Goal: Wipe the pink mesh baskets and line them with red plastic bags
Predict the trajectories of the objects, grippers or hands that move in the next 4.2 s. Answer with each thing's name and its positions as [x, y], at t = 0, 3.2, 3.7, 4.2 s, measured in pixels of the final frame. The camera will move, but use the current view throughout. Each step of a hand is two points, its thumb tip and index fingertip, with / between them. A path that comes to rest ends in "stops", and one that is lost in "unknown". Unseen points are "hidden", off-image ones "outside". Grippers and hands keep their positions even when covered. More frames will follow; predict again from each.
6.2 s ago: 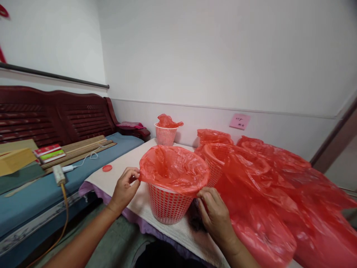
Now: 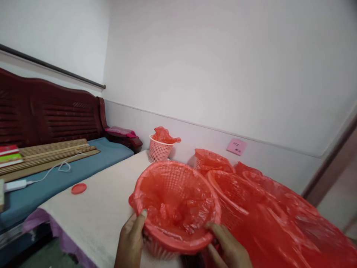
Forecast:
pink mesh basket: [172, 216] [159, 157] stops
red plastic liner bag: [176, 203] [181, 153] stops
pale pink mesh basket: [160, 150] [154, 151] [145, 153] [139, 163]
bulky red plastic bag: [164, 136] [164, 136] [151, 138] [143, 147]
small crumpled red plastic bag: hidden [145, 183] [145, 183] [144, 214]

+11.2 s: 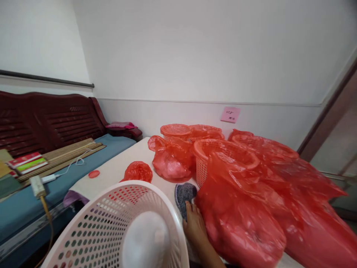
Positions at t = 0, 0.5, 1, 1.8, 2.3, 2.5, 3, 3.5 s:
pale pink mesh basket: hidden hidden [150, 225] [158, 254] [177, 246] [179, 246] [154, 255] [154, 241]
gray cleaning cloth: [185, 197] [191, 210] [218, 202] [154, 194] [143, 208] [148, 209] [160, 191] [190, 189]
right hand: [185, 220]/[186, 202] [195, 214]/[196, 200] [216, 204]/[220, 186] [162, 242]/[127, 210] [138, 242]/[116, 215] [127, 248]/[109, 210] [152, 198]/[141, 185] [188, 193]/[182, 181]

